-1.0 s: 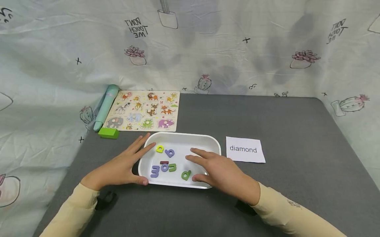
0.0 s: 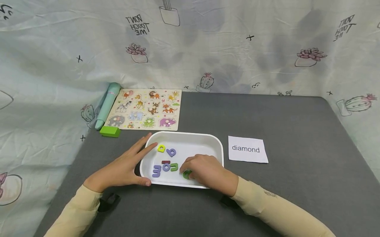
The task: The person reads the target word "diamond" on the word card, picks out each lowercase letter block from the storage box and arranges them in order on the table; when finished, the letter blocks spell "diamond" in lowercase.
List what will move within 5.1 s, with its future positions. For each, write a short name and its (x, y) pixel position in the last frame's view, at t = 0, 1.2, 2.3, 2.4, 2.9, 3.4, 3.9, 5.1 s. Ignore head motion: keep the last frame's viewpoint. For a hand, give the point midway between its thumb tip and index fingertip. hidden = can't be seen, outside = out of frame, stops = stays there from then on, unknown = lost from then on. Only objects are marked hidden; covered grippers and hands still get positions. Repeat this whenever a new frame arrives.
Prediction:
green letter d: (187, 174) (239, 149) (234, 175) (233, 174) (233, 173) (230, 172) stops
right hand: (184, 177) (239, 148) (231, 172) (230, 171) (230, 172) (227, 170) (229, 157) (164, 173)

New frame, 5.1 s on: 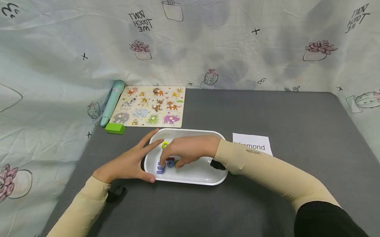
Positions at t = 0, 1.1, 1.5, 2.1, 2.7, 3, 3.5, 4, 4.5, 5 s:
dark red letter i: (170, 159) (170, 158) (181, 151) (235, 148) (244, 164) (240, 168) stops
right hand: (167, 170) (166, 164) (173, 158) (230, 149) (241, 165) (237, 168) (235, 170) (236, 164) (210, 159) (171, 162)

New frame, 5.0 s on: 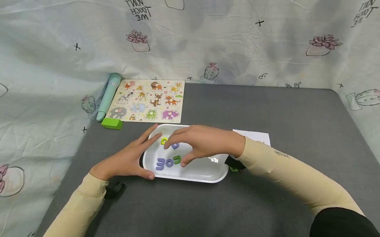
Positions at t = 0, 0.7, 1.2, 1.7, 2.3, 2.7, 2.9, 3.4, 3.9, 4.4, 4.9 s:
yellow letter a: (164, 142) hidden hidden (171, 147) (233, 150) (259, 153) (255, 160) (250, 165) stops
right hand: (172, 161) (163, 154) (159, 149) (165, 153) (227, 150) (256, 153) (252, 160) (246, 164) (243, 169) (238, 161) (191, 166)

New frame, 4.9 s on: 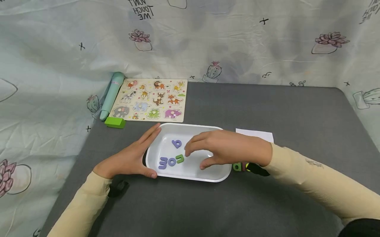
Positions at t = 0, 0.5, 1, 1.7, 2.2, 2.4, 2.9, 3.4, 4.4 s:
purple letter m: (163, 163) (163, 163) (163, 165) (180, 156) (238, 140) (256, 143) (266, 159) (261, 167) (264, 168)
right hand: (192, 166) (163, 175) (161, 171) (177, 159) (233, 144) (250, 143) (259, 155) (255, 164) (240, 158)

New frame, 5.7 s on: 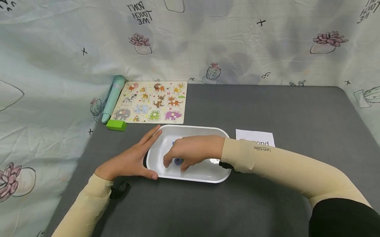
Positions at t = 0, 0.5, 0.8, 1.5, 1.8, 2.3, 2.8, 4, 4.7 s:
purple letter o: (178, 161) (176, 161) (186, 156) (222, 136) (266, 147) (275, 168) stops
right hand: (173, 171) (169, 167) (170, 165) (219, 139) (265, 147) (272, 166) (269, 161) (180, 165) (180, 162)

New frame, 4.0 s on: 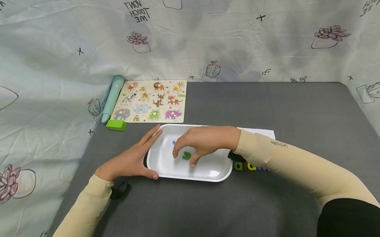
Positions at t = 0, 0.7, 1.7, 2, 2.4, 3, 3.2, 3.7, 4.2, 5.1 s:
green letter n: (186, 155) (186, 155) (211, 141) (228, 141) (272, 148) (284, 167) (283, 167) (284, 168) (284, 168) hidden
right hand: (181, 164) (181, 161) (203, 148) (223, 146) (266, 149) (280, 164) (279, 163) (278, 155) (238, 155) (169, 154)

